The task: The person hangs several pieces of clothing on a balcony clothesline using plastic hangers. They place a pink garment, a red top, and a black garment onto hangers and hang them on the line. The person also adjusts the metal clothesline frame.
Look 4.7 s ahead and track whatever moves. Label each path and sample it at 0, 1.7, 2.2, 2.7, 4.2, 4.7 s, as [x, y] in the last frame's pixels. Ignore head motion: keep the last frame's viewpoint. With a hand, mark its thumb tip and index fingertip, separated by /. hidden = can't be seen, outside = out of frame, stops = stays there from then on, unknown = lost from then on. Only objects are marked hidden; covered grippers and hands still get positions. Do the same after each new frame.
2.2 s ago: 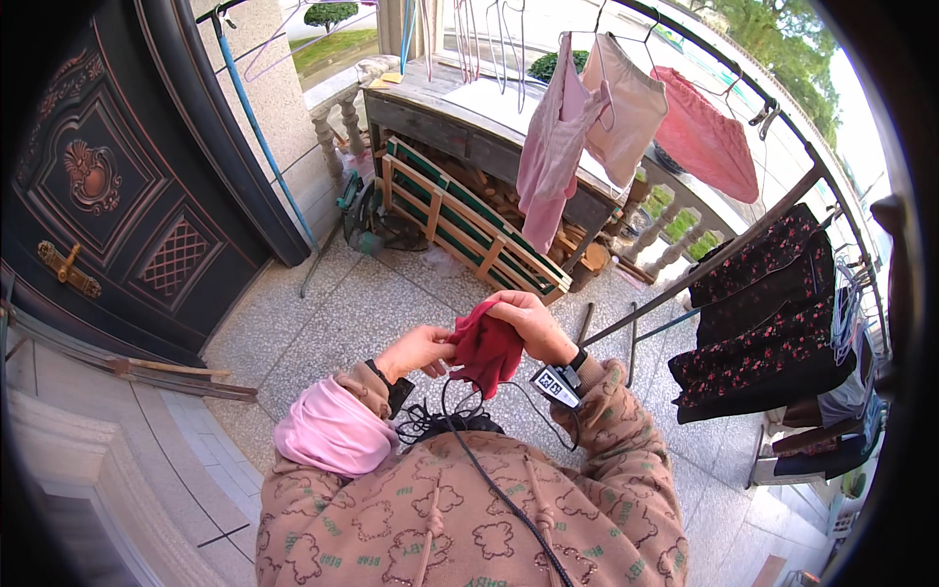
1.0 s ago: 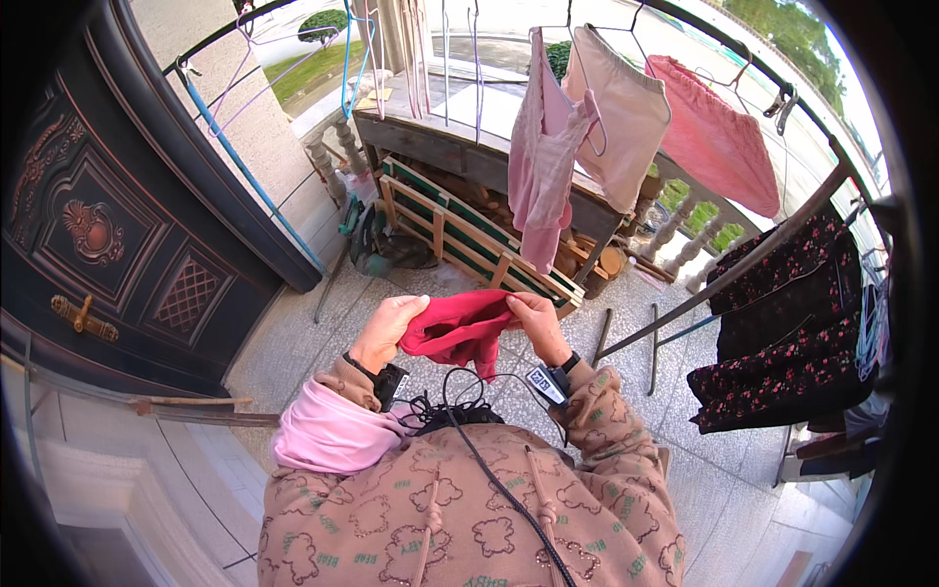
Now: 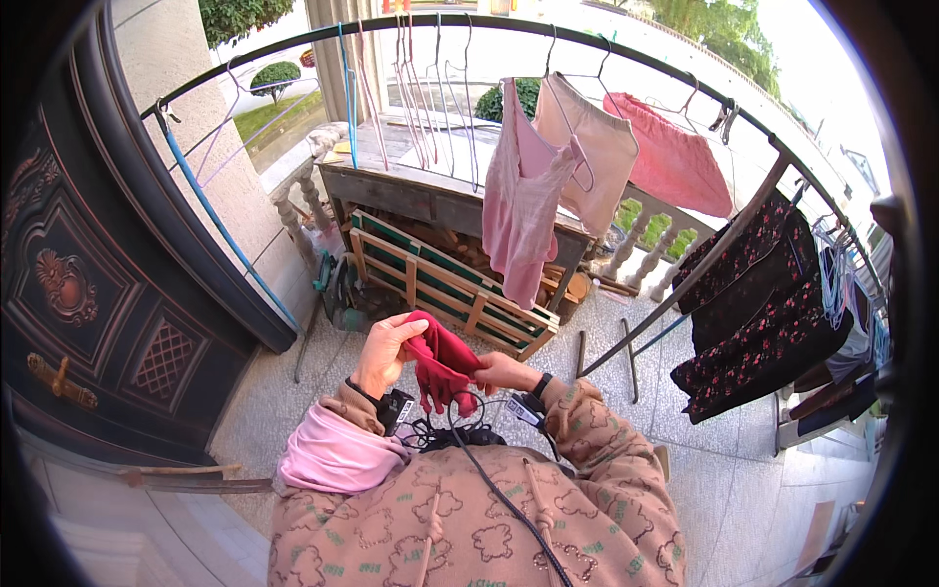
red long-sleeved top: [443, 361] [374, 371] [365, 356] [374, 356] [399, 369] [396, 367]
light blue hanger: [472, 129] [476, 122] [527, 268] [525, 327] [424, 318] [426, 312]
pink pants: [337, 451] [307, 459] [296, 442] [290, 444] [291, 443] [292, 436]
left hand: [421, 322]/[428, 319] [350, 322]/[355, 319] [347, 299]/[353, 297] [354, 303]/[360, 300] [383, 313]/[395, 310] [381, 302]/[390, 302]
right hand: [472, 376]/[469, 380] [488, 144]/[485, 140] [530, 350]/[533, 331] [544, 340]/[539, 352] [471, 335]/[449, 340] [467, 340]/[446, 346]

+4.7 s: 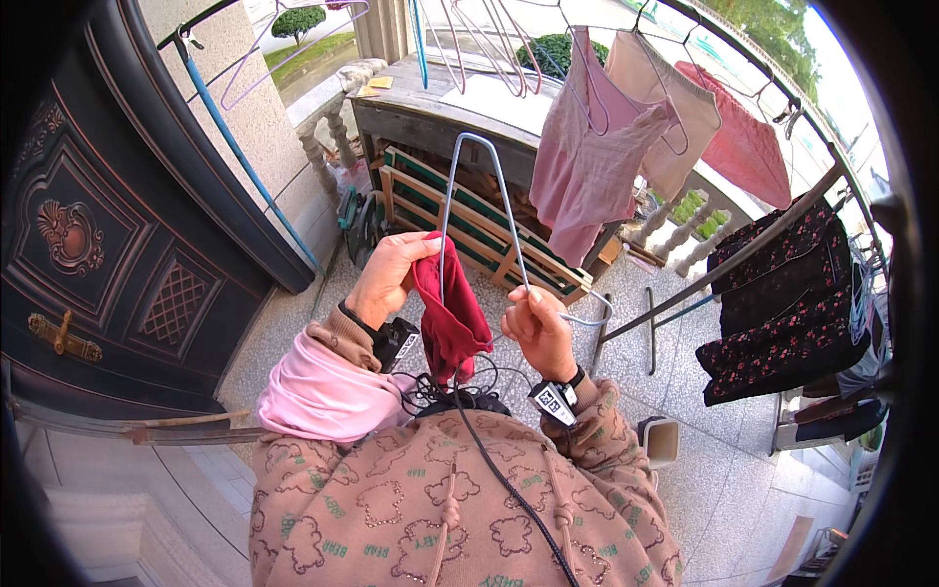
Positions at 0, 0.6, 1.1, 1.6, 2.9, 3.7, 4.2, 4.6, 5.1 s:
red long-sleeved top: [452, 316] [455, 296] [446, 284] [467, 304] [493, 342] [492, 339] [499, 337] [470, 320] [459, 292]
light blue hanger: [496, 257] [524, 237] [470, 260] [502, 311] [563, 326] [531, 312] [501, 289] [443, 266] [392, 225]
pink pants: [326, 393] [326, 387] [332, 368] [327, 379] [321, 400] [322, 399] [337, 407] [322, 403] [307, 404]
left hand: [440, 241]/[450, 242] [434, 219]/[443, 218] [421, 195]/[431, 191] [443, 219]/[447, 220] [398, 280]/[399, 275] [441, 309]/[447, 287] [443, 300]/[448, 292] [397, 282]/[402, 277] [350, 254]/[353, 250]
right hand: [537, 292]/[512, 296] [571, 253]/[541, 255] [502, 286]/[485, 301] [512, 319]/[512, 328] [571, 329]/[569, 339] [544, 317]/[544, 328] [568, 295]/[559, 285] [552, 337]/[554, 323] [569, 345]/[566, 337]

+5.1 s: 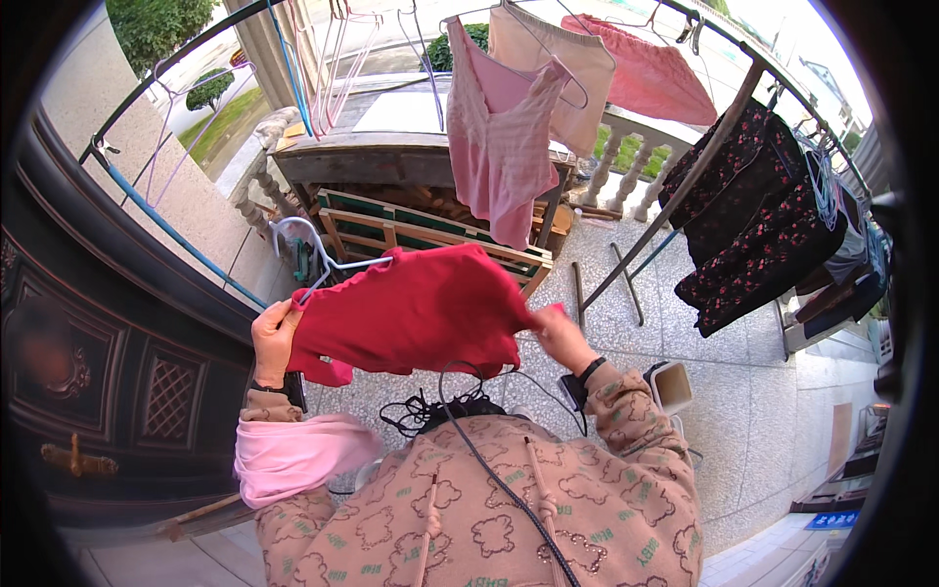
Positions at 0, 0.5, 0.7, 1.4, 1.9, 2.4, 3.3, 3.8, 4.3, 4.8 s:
red long-sleeved top: [411, 313] [404, 325] [399, 328] [442, 346] [448, 330] [432, 325] [354, 272] [274, 194] [309, 203] [279, 178]
light blue hanger: [329, 270] [355, 288] [339, 290] [417, 305] [434, 279] [441, 268] [261, 194] [219, 61] [239, 69] [237, 72]
pink pants: [304, 458] [310, 455] [310, 460] [306, 450] [308, 449] [300, 454] [343, 498] [361, 516] [353, 518] [351, 445]
left hand: [299, 309]/[301, 304] [317, 318]/[318, 313] [307, 324]/[307, 316] [359, 320]/[366, 311] [352, 321]/[352, 300] [316, 307]/[320, 300] [321, 374]/[329, 370] [311, 404]/[320, 400] [318, 396]/[329, 399] [390, 343]/[394, 342]
right hand: [537, 328]/[532, 321] [501, 304]/[494, 288] [501, 296]/[504, 296] [521, 286]/[516, 288] [507, 309]/[513, 306] [516, 306]/[509, 303] [324, 203]/[314, 213] [237, 78]/[229, 90] [243, 97]/[249, 109] [307, 374]/[315, 370]

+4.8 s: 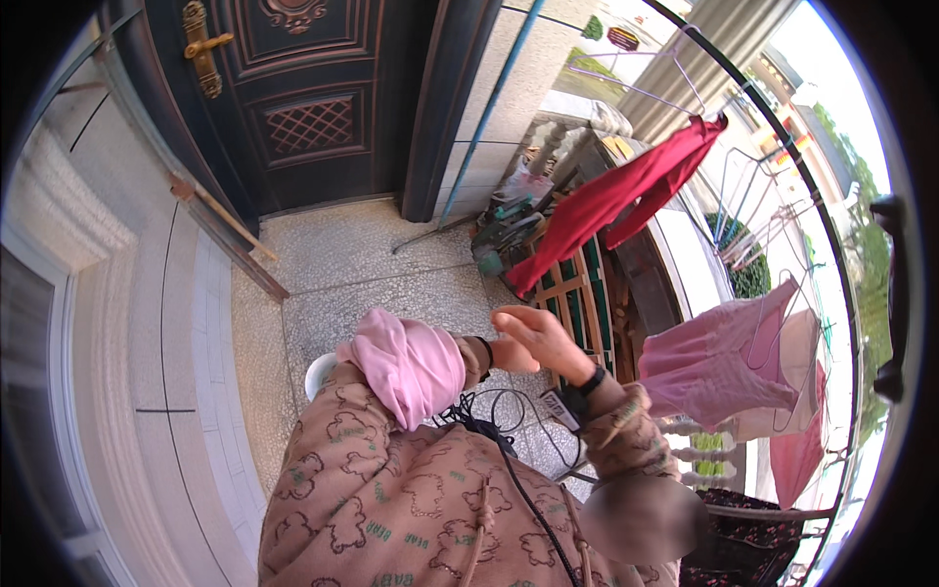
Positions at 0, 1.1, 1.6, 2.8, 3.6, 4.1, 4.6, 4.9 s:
pink pants: [406, 364] [507, 350] [507, 334] [613, 371] [634, 381] [630, 383] [626, 444] [611, 447]
left hand: [531, 361]/[530, 363] [587, 370]/[599, 364] [546, 351]/[563, 342] [607, 418]/[625, 378] [656, 332]/[671, 324] [718, 337]/[725, 321] [670, 407]/[666, 408] [664, 426]/[668, 427]
right hand: [499, 317]/[495, 316] [646, 343]/[636, 325] [650, 356]/[643, 349] [603, 363]/[606, 352] [614, 422]/[605, 419] [549, 435]/[545, 407] [636, 444]/[641, 413] [612, 434]/[601, 427]

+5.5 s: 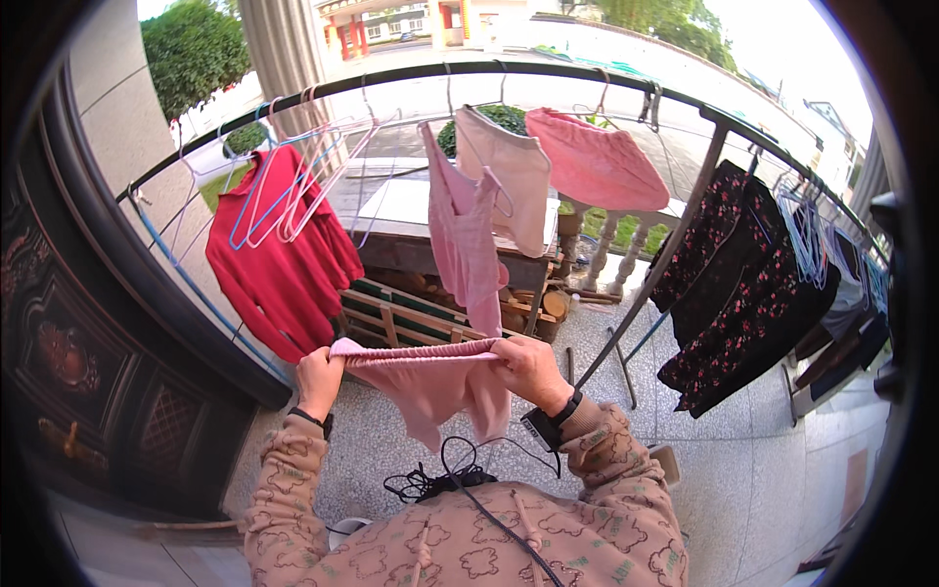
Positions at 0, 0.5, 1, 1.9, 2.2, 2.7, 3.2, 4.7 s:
pink pants: [433, 382] [389, 402] [361, 409] [321, 417] [308, 426] [310, 445] [314, 434] [368, 406]
purple hanger: [367, 179] [367, 179] [367, 179] [367, 179] [367, 179] [367, 179] [390, 160] [434, 352]
left hand: [339, 348]/[335, 356] [317, 368]/[316, 357] [298, 389]/[297, 395] [289, 371]/[289, 363] [282, 382]/[280, 374] [278, 398]/[273, 389] [280, 386]/[279, 378] [318, 360]/[319, 352]
right hand: [494, 362]/[498, 357] [447, 397]/[448, 390] [425, 349]/[428, 342] [381, 265]/[378, 265] [308, 210]/[317, 190] [368, 185]/[374, 143] [399, 176]/[395, 162] [487, 349]/[479, 347]

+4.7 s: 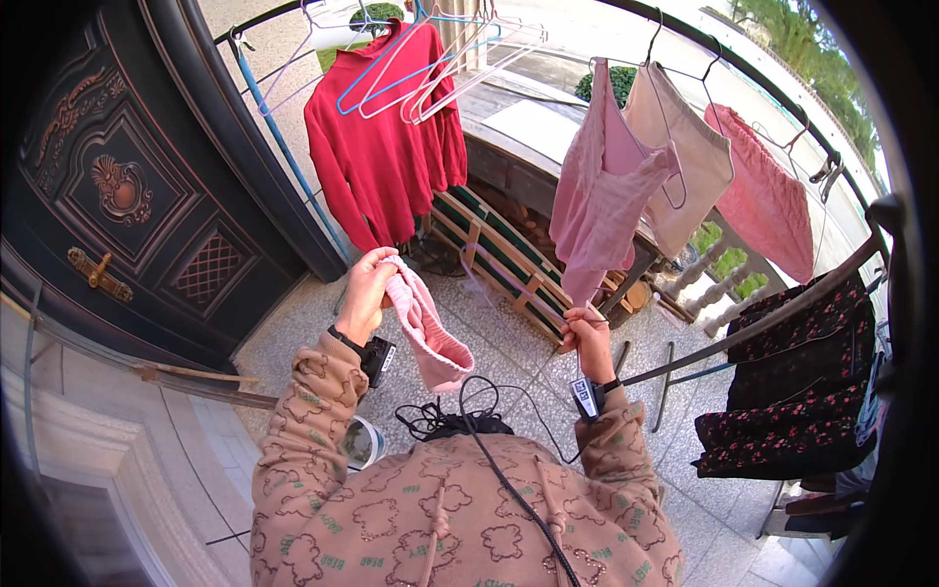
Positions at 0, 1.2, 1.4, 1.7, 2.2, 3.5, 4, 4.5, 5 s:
pink pants: [430, 330] [466, 327] [466, 328] [458, 319] [457, 299] [428, 439] [420, 483] [544, 376] [571, 194]
purple hanger: [521, 301] [469, 284] [485, 268] [476, 285] [473, 262] [401, 440] [366, 440] [578, 249] [605, 34]
left hand: [395, 263]/[399, 253] [439, 258]/[442, 249] [447, 255]/[452, 246] [407, 228]/[414, 212] [367, 205]/[379, 192] [368, 461]/[354, 456] [319, 447]/[311, 444] [355, 470]/[353, 461] [360, 566]/[359, 562]
right hand: [574, 322]/[567, 316] [536, 328]/[518, 311] [541, 322]/[527, 302] [530, 337]/[511, 316] [542, 294]/[514, 282] [533, 375]/[513, 347] [520, 462]/[498, 462] [643, 342]/[615, 312] [611, 108]/[599, 96]

